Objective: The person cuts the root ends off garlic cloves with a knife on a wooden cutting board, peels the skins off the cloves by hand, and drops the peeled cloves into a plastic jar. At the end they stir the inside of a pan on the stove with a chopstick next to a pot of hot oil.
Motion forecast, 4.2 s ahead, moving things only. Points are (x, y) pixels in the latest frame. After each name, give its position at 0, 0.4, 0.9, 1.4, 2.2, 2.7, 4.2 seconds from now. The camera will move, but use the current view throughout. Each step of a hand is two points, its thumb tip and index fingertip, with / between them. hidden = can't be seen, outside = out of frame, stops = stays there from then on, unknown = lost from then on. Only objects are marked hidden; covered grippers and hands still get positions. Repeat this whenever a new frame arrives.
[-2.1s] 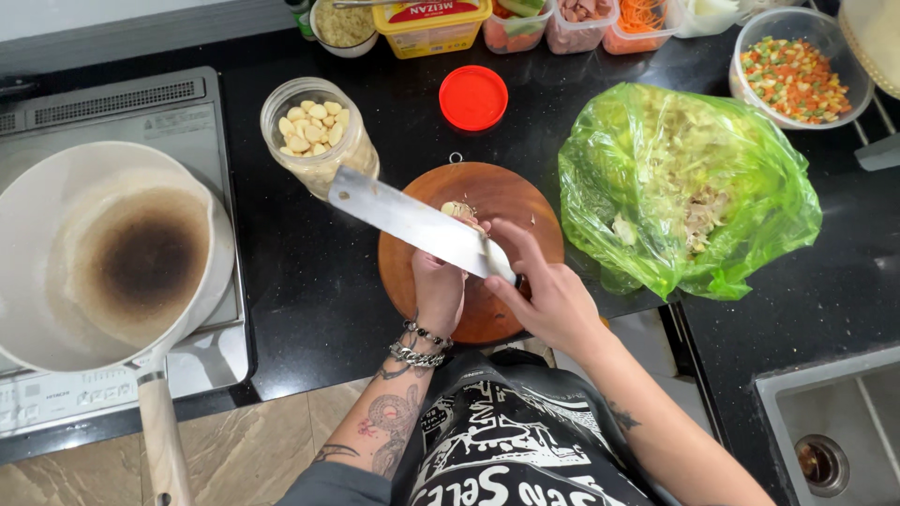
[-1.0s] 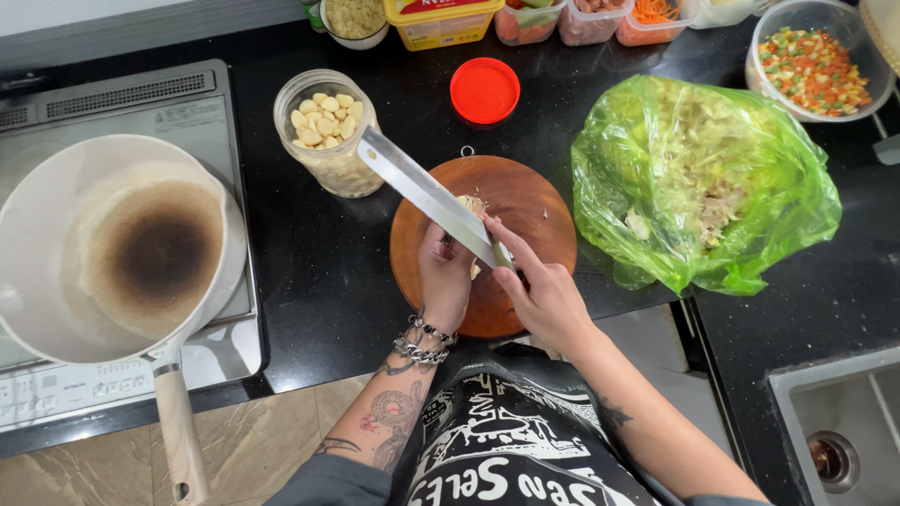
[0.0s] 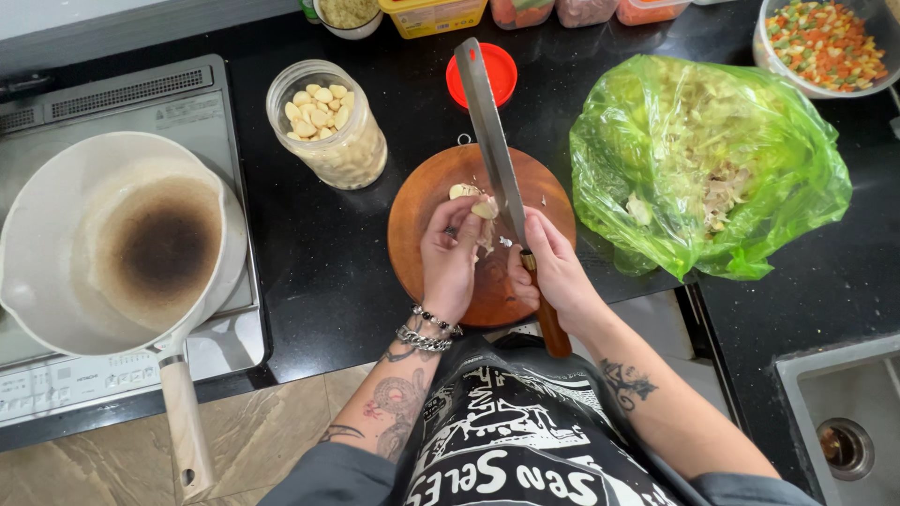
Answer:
large knife with wooden handle: (508, 197) (505, 200) (471, 202) (462, 216) (506, 199) (489, 204) (620, 186)
plump garlic clove: (485, 209) (481, 209) hidden hidden (488, 211) (484, 211) (568, 177)
left hand: (480, 216)/(481, 201) (486, 221)/(478, 198) (486, 222)/(478, 199) (485, 229)/(478, 208) (485, 220)/(483, 214) (485, 218)/(480, 213) (561, 182)/(565, 172)
right hand: (531, 220)/(502, 211) (526, 226)/(500, 215) (517, 249)/(516, 196) (505, 262)/(503, 207) (528, 231)/(507, 210) (519, 245)/(505, 210) (637, 206)/(606, 190)

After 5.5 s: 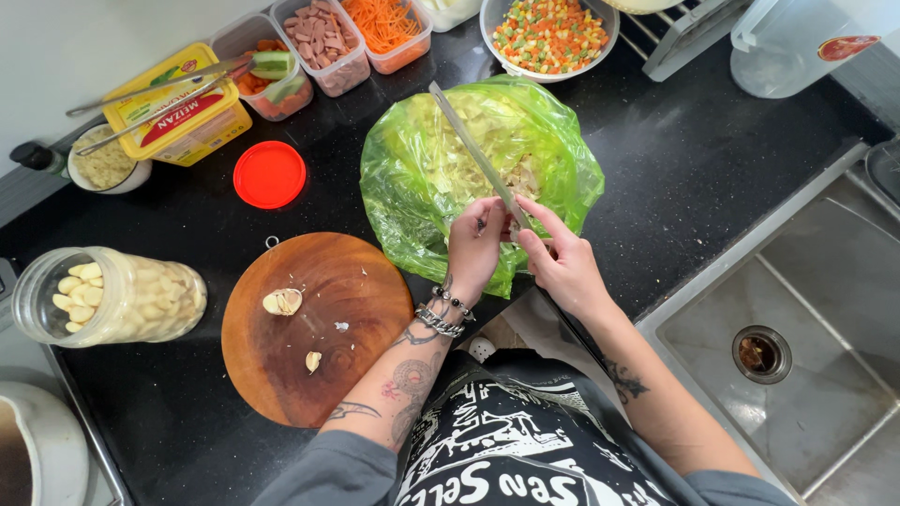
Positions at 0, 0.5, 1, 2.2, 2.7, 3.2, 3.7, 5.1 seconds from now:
large knife with wooden handle: (503, 191) (502, 188) (529, 186) (504, 197) (498, 211) (508, 198) (496, 210) (511, 192)
left hand: (501, 202)/(514, 203) (505, 203)/(505, 197) (479, 205)/(508, 202) (490, 206)/(508, 216) (502, 219)/(507, 219) (495, 213)/(506, 223) (502, 221)/(504, 217) (500, 213)/(508, 217)
right hand: (520, 235)/(518, 198) (519, 227)/(523, 199) (544, 213)/(530, 198) (526, 236)/(525, 194) (521, 249)/(520, 201) (526, 238)/(524, 199) (519, 248)/(518, 202) (527, 231)/(525, 194)

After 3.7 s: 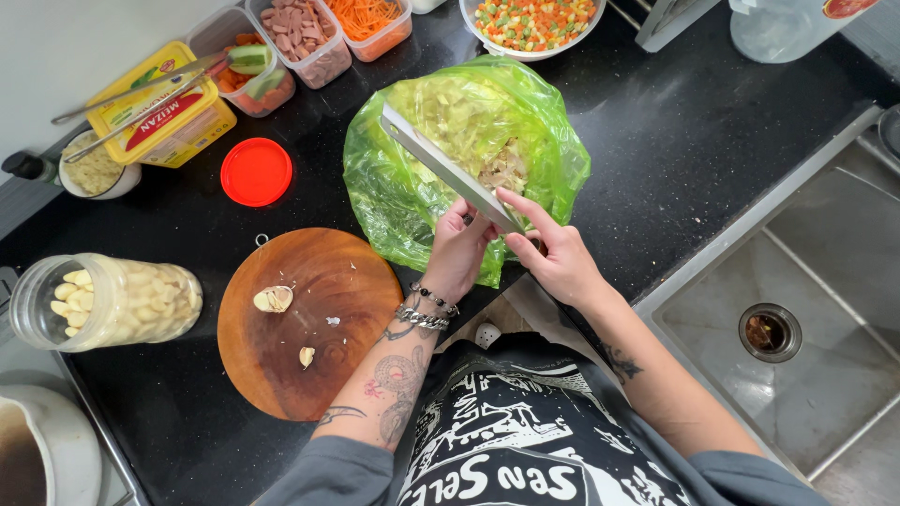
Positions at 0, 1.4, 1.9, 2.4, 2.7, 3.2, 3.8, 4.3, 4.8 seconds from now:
large knife with wooden handle: (481, 198) (496, 179) (496, 176) (510, 178) (514, 179) (521, 172) (533, 187) (530, 174) (387, 248)
plump garlic clove: hidden (495, 197) (487, 192) (499, 195) (498, 196) (500, 204) (296, 265) (212, 332) hidden
left hand: (491, 208)/(493, 204) (488, 200)/(498, 204) (477, 190)/(504, 197) (484, 190)/(508, 197) (483, 192)/(500, 189) (483, 201)/(503, 191) (281, 269)/(290, 256) (199, 337)/(204, 322) (99, 297)/(73, 307)
right hand: (506, 236)/(503, 188) (514, 218)/(512, 180) (520, 223)/(510, 184) (530, 212)/(509, 188) (534, 210)/(508, 190) (542, 198)/(519, 180) (543, 189)/(522, 190) (540, 181)/(532, 175) (412, 273)/(422, 259)

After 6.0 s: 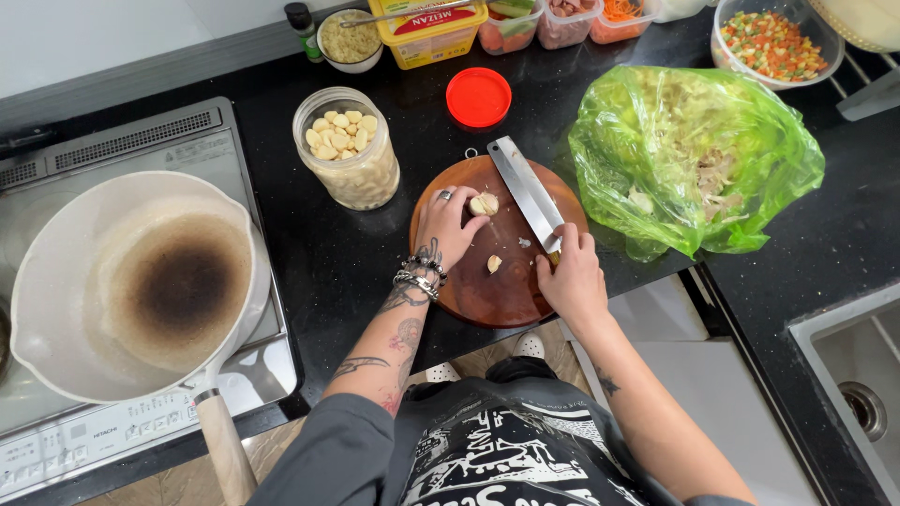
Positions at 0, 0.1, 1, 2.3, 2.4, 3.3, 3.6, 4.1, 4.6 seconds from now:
large knife with wooden handle: (540, 219) (542, 220) (532, 216) (548, 231) (547, 231) (549, 230) (547, 229) (547, 239) (548, 239)
small garlic clove: (494, 263) (494, 263) (508, 237) (533, 240) (532, 240) (533, 241) (533, 241) (534, 241) (531, 228)
left hand: (486, 219)/(475, 195) (485, 223)/(473, 192) (506, 245)/(504, 230) (530, 247)/(522, 245) (529, 248)/(520, 247) (532, 249)/(524, 249) (533, 250)/(524, 249) (534, 248)/(524, 246) (528, 235)/(523, 228)
right hand: (540, 259)/(560, 235) (542, 261)/(561, 236) (551, 252)/(546, 229) (557, 252)/(553, 253) (557, 252)/(552, 253) (557, 254)/(553, 252) (555, 256)/(553, 248) (556, 268)/(557, 259) (557, 267)/(558, 259)

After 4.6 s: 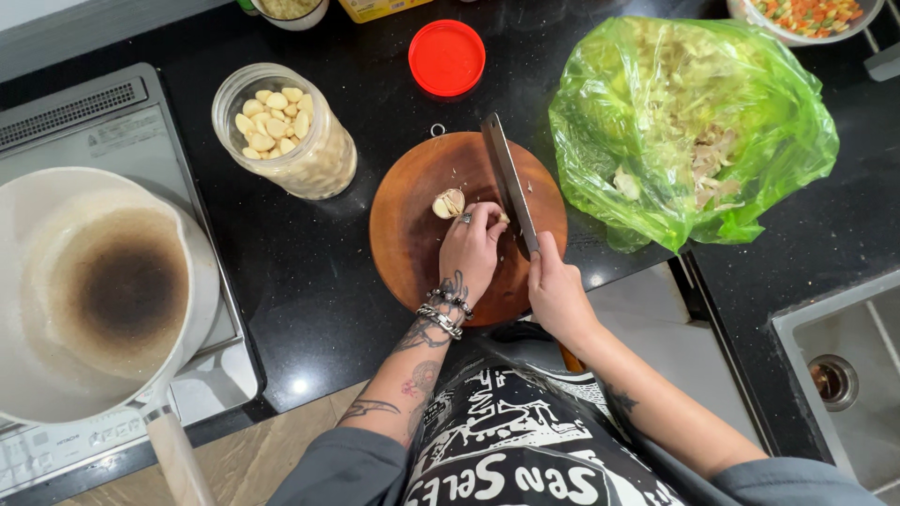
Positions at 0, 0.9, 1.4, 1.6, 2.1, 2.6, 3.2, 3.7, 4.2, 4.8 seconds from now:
large knife with wooden handle: (525, 225) (537, 203) (623, 170) (695, 166) (692, 171) (704, 153) (731, 150) (718, 151) (735, 155) (733, 154)
small garlic clove: (503, 218) (478, 205) (527, 187) (586, 173) (651, 162) (672, 151) (693, 147) (688, 151) (678, 146) (686, 158)
left hand: (503, 222)/(496, 214) (475, 208)/(481, 198) (526, 192)/(530, 182) (586, 179)/(591, 169) (649, 172)/(644, 156) (671, 164)/(665, 148) (685, 154)/(684, 138) (682, 160)/(685, 142) (676, 153)/(671, 138) (686, 171)/(681, 158)
right hand: (533, 256)/(535, 247) (544, 235)/(542, 200) (614, 215)/(645, 169) (678, 204)/(713, 166) (718, 193)/(676, 187) (726, 174)/(689, 152) (750, 163)/(710, 145) (736, 171)/(701, 151) (751, 169)/(715, 150) (754, 181)/(712, 161)

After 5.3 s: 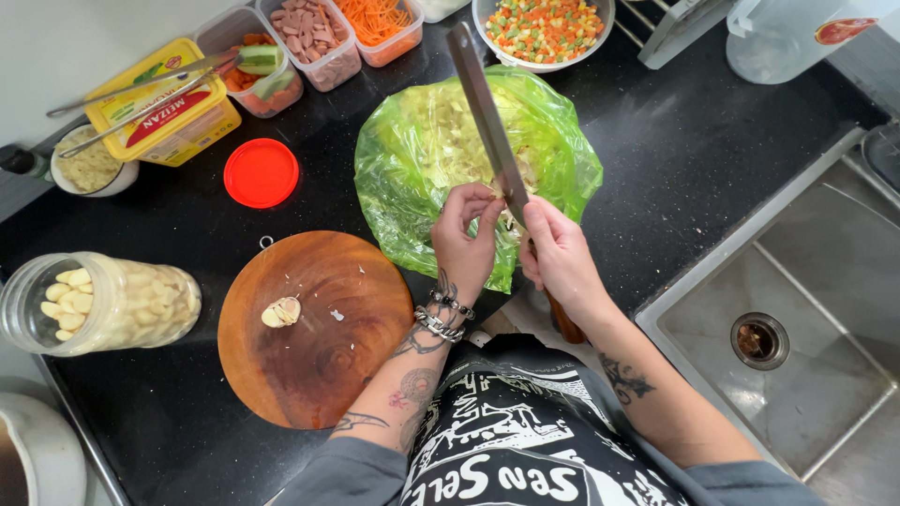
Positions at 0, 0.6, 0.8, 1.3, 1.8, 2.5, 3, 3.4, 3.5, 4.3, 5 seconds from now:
large knife with wooden handle: (513, 190) (511, 187) (510, 182) (520, 180) (513, 188) (513, 177) (525, 174) (530, 175) (522, 176) (512, 170) (515, 170)
small garlic clove: (499, 198) (491, 192) (492, 189) (497, 187) (497, 191) (500, 191) (501, 188) (486, 183) (489, 182) (495, 182) (496, 178)
left hand: (500, 202)/(490, 192) (493, 196)/(485, 187) (494, 194)/(485, 186) (500, 195)/(493, 189) (500, 201)/(491, 194) (504, 199)/(499, 191) (503, 197)/(500, 186) (485, 189)/(491, 174) (486, 189)/(493, 175) (492, 191)/(495, 175) (495, 186)/(497, 170)
right hand: (527, 208)/(504, 196) (529, 202)/(501, 186) (528, 201)/(501, 184) (540, 196)/(510, 184) (532, 207)/(507, 188) (530, 201)/(509, 197) (545, 191)/(526, 216) (553, 196)/(520, 202) (548, 199)/(513, 190) (534, 192)/(508, 211) (539, 194)/(507, 212)

